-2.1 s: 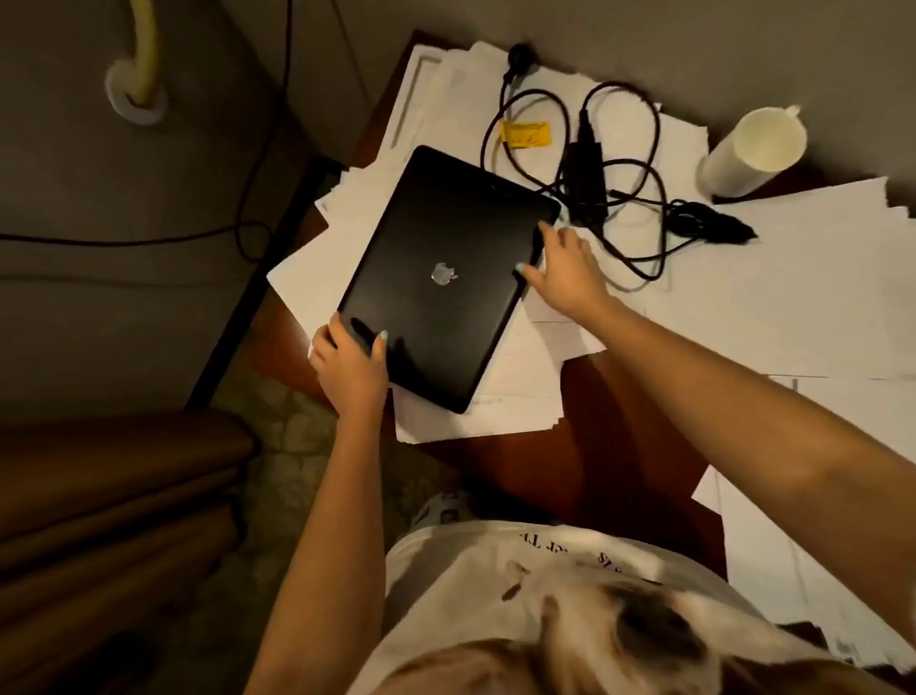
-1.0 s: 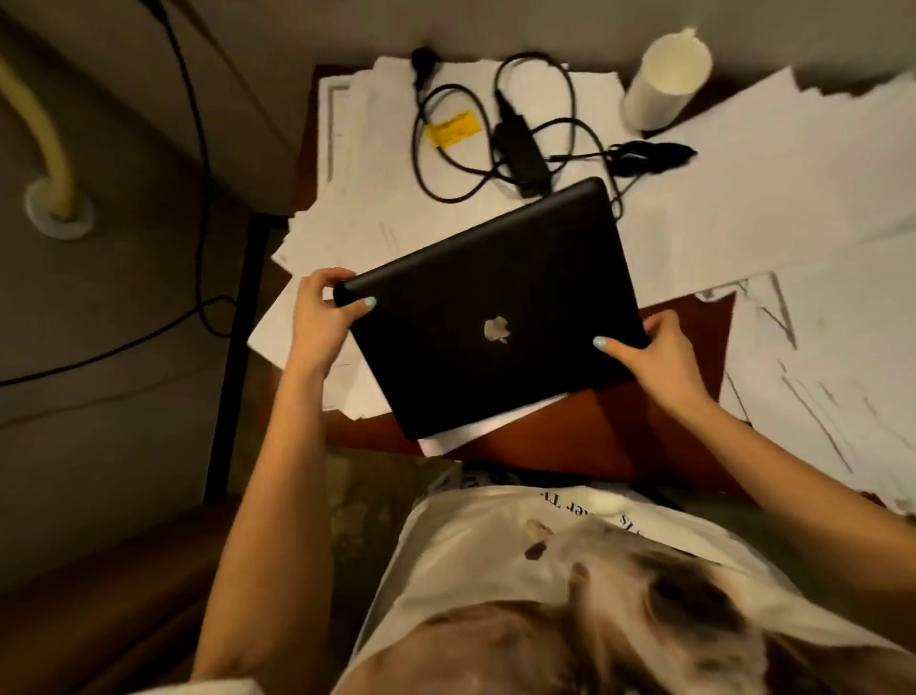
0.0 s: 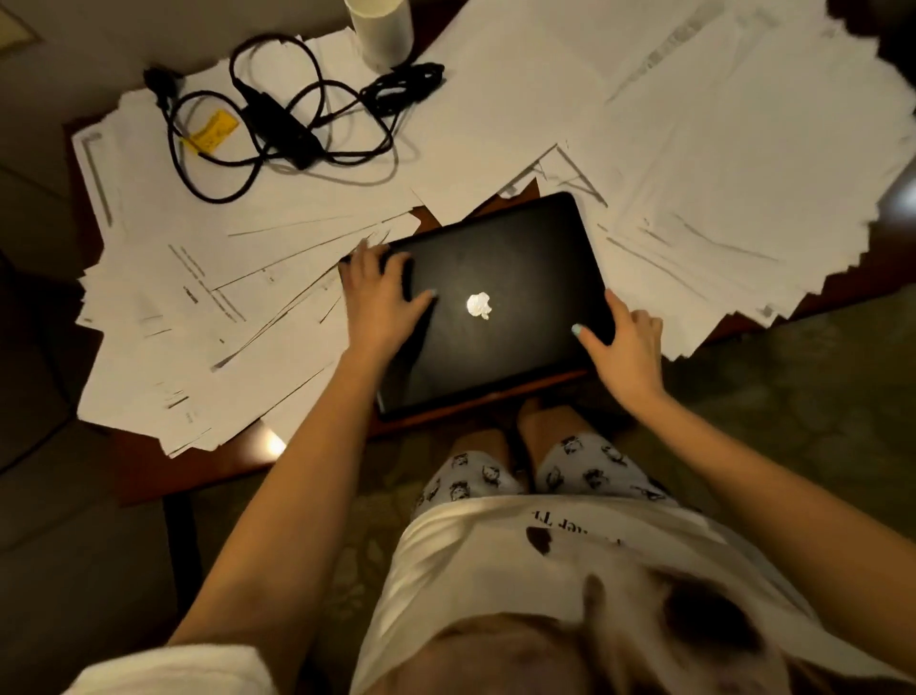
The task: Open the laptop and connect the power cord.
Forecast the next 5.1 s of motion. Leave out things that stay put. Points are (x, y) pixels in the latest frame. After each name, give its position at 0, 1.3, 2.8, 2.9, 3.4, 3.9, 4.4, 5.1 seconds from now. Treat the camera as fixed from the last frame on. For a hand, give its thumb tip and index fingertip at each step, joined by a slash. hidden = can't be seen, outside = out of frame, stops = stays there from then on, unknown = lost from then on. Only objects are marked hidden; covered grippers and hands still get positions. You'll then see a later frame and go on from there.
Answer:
black laptop: (481, 307) (473, 315) (455, 230) (456, 229) (455, 234) (460, 231) (456, 266) (456, 266)
black power adapter with cord: (282, 130) (282, 130) (282, 130) (282, 130) (282, 130) (282, 130) (282, 130) (264, 120)
left hand: (433, 289)/(403, 257) (504, 383)/(478, 347) (429, 64)/(398, 11) (429, 63)/(399, 7) (365, 295)/(318, 273) (365, 336)/(347, 321) (140, 229)/(147, 216) (165, 108)/(161, 122)
right hand: (580, 325)/(613, 290) (590, 369)/(626, 344) (570, 300)/(565, 233) (563, 296)/(560, 220) (561, 308)/(575, 214) (521, 301)/(523, 241) (282, 282)/(267, 254) (208, 194)/(227, 187)

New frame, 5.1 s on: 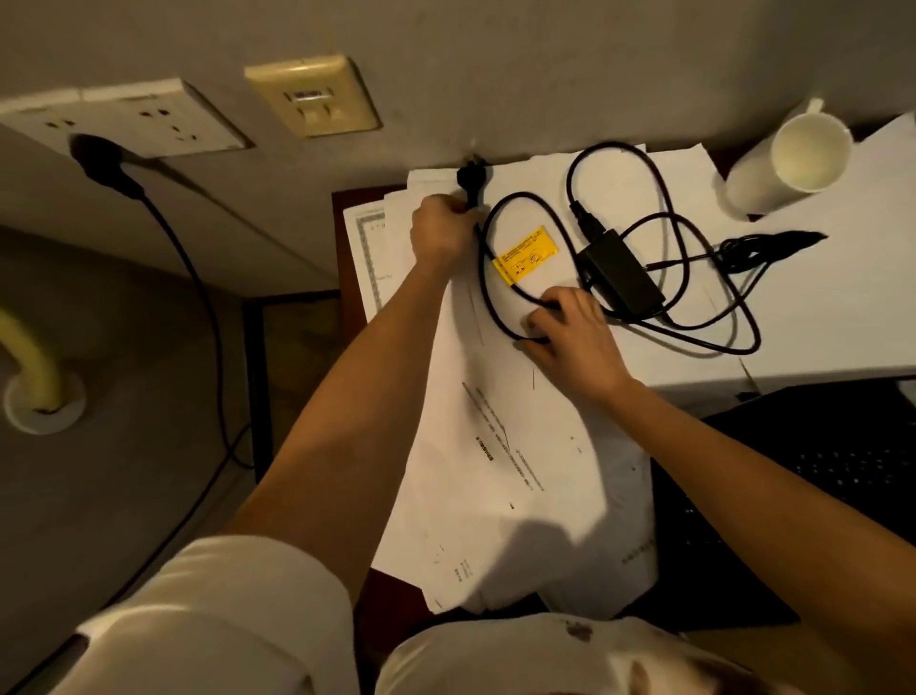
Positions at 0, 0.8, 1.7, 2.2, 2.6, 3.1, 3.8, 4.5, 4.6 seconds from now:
black power adapter with cord: (618, 275) (639, 347) (551, 312) (529, 288) (530, 285) (519, 281) (513, 280) (532, 282) (540, 283)
left hand: (476, 213)/(470, 231) (165, 367)/(179, 362) (191, 251)/(213, 261) (196, 182)/(207, 189) (197, 184)/(196, 188) (183, 166)/(198, 187) (187, 165)/(196, 186) (190, 142)/(181, 156) (185, 142)/(161, 142)
right hand: (522, 339)/(539, 330) (570, 328)/(570, 324) (371, 356)/(373, 350) (355, 316)/(357, 309) (348, 317)/(352, 307) (344, 314)/(348, 305) (350, 320)/(354, 312) (400, 318)/(406, 316) (427, 329)/(432, 327)

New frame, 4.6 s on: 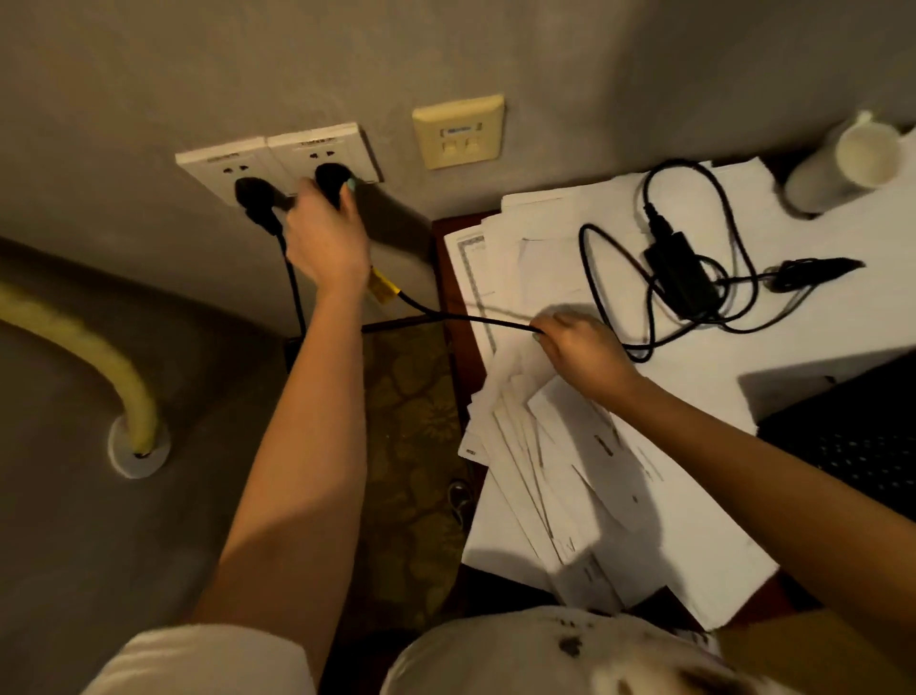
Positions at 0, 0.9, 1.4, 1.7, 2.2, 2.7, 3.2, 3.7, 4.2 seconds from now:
black power adapter with cord: (681, 277) (690, 278) (707, 271) (691, 266) (690, 249) (717, 258) (777, 235) (915, 225) outside
left hand: (336, 183)/(308, 185) (584, 318)/(570, 324) (556, 263)/(548, 271) (587, 254)/(567, 233) (753, 297)/(736, 308) (662, 141)/(641, 177) (699, 234)/(681, 224) (836, 156)/(851, 150) (863, 31)/(847, 35)
right hand: (543, 336)/(543, 335) (733, 268)/(720, 238) (801, 213)/(817, 226) (897, 158)/(877, 165) (824, 288)/(797, 264) (875, 225)/(873, 227) outside outside outside

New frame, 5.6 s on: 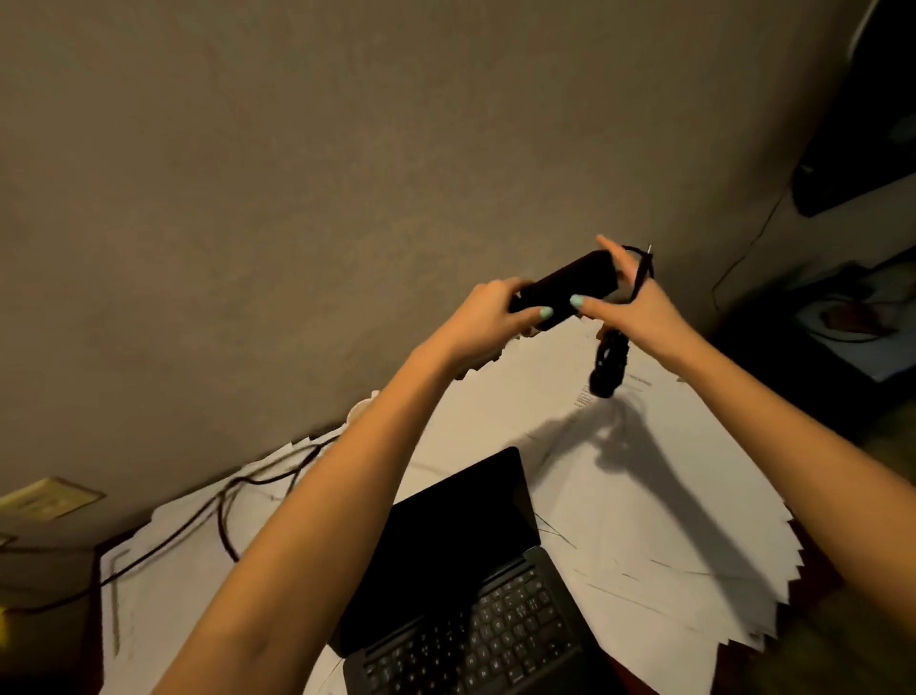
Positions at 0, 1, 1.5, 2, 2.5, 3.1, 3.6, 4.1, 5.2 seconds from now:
black laptop: (458, 588) (458, 588) (458, 588) (458, 588) (458, 588) (439, 600) (438, 601) (434, 603) (436, 592)
black power adapter with cord: (565, 288) (544, 484) (545, 503) (542, 521) (520, 516) (527, 501) (530, 501) (529, 496) (515, 503)
left hand: (544, 309)/(543, 297) (557, 447)/(543, 446) (607, 513)/(583, 465) (574, 526)/(586, 496) (501, 640)/(494, 610) outside outside outside (546, 583)/(541, 546)
right hand: (570, 298)/(594, 233) (635, 517)/(648, 507) (664, 528)/(667, 534) (661, 557)/(652, 548) (616, 585)/(616, 586) (588, 577)/(579, 573) (584, 573)/(580, 569) (568, 575)/(572, 575) (586, 579)/(580, 575)

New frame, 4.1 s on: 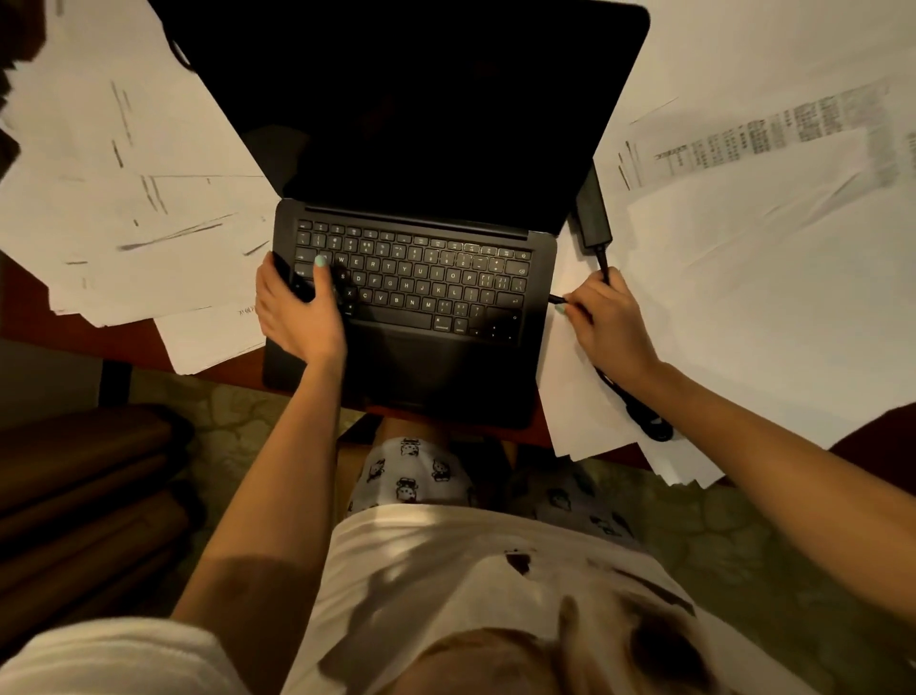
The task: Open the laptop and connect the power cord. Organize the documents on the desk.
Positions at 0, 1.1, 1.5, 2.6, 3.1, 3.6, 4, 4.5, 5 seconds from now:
black laptop: (412, 222) (417, 204) (428, 185) (396, 221) stops
black power adapter with cord: (591, 211) (576, 208) (570, 187) outside stops
bunch of white paper sheets: (150, 165) (150, 165) (150, 165) (150, 165) (150, 165) (137, 169) (141, 158) (84, 152) (86, 145)
left hand: (316, 261)/(266, 257) (538, 288)/(564, 253) (526, 272)/(563, 249) (436, 296)/(454, 257) (132, 216)/(130, 189) (109, 168)/(86, 134) (105, 165)/(68, 165) (30, 176)/(29, 194) (18, 158)/(27, 150)
right hand: (565, 300)/(570, 303) (580, 317)/(578, 310) (571, 306)/(572, 307) (534, 307)/(535, 294) (281, 259)/(306, 236) (188, 178)/(204, 132) (211, 155)/(208, 150) (197, 177)/(197, 144) (179, 157)/(195, 109)

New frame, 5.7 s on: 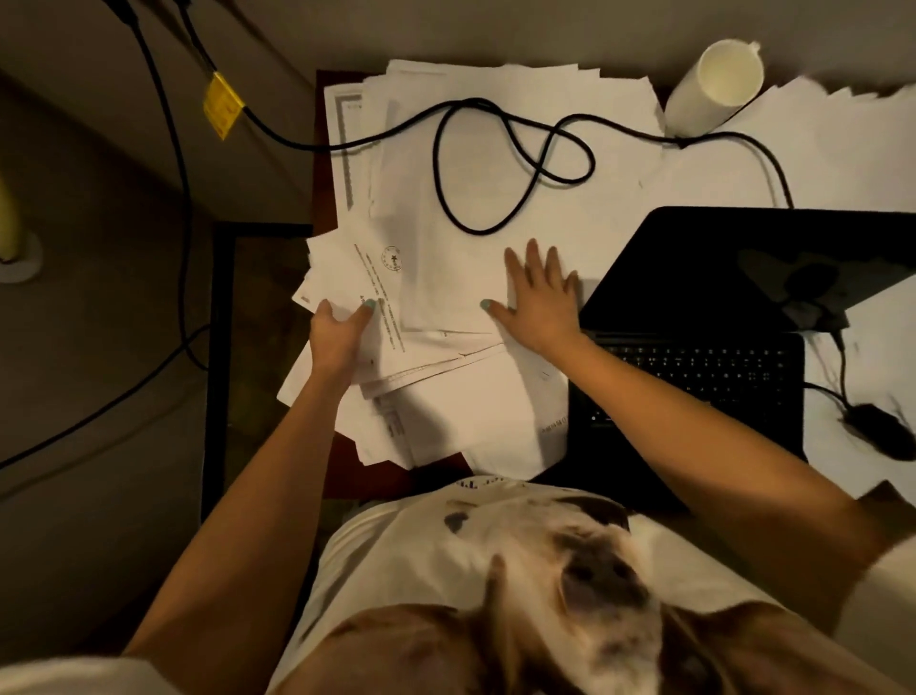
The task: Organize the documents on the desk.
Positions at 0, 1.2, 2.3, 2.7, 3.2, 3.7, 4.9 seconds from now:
bunch of white paper sheets: (429, 298) (502, 279) (461, 340) (450, 358) (430, 361) (435, 405) (475, 287)
left hand: (367, 301)/(352, 304) (488, 275)/(463, 274) (353, 360)/(358, 369) (364, 378)/(352, 382) (350, 385)/(329, 368) (351, 436)/(330, 417) (409, 337)/(388, 317)
right hand: (488, 297)/(515, 251) (552, 279)/(579, 246) (562, 290)/(566, 289) (549, 310)/(561, 298) (518, 332)/(533, 309) (532, 369)/(530, 356) (566, 293)/(564, 281)

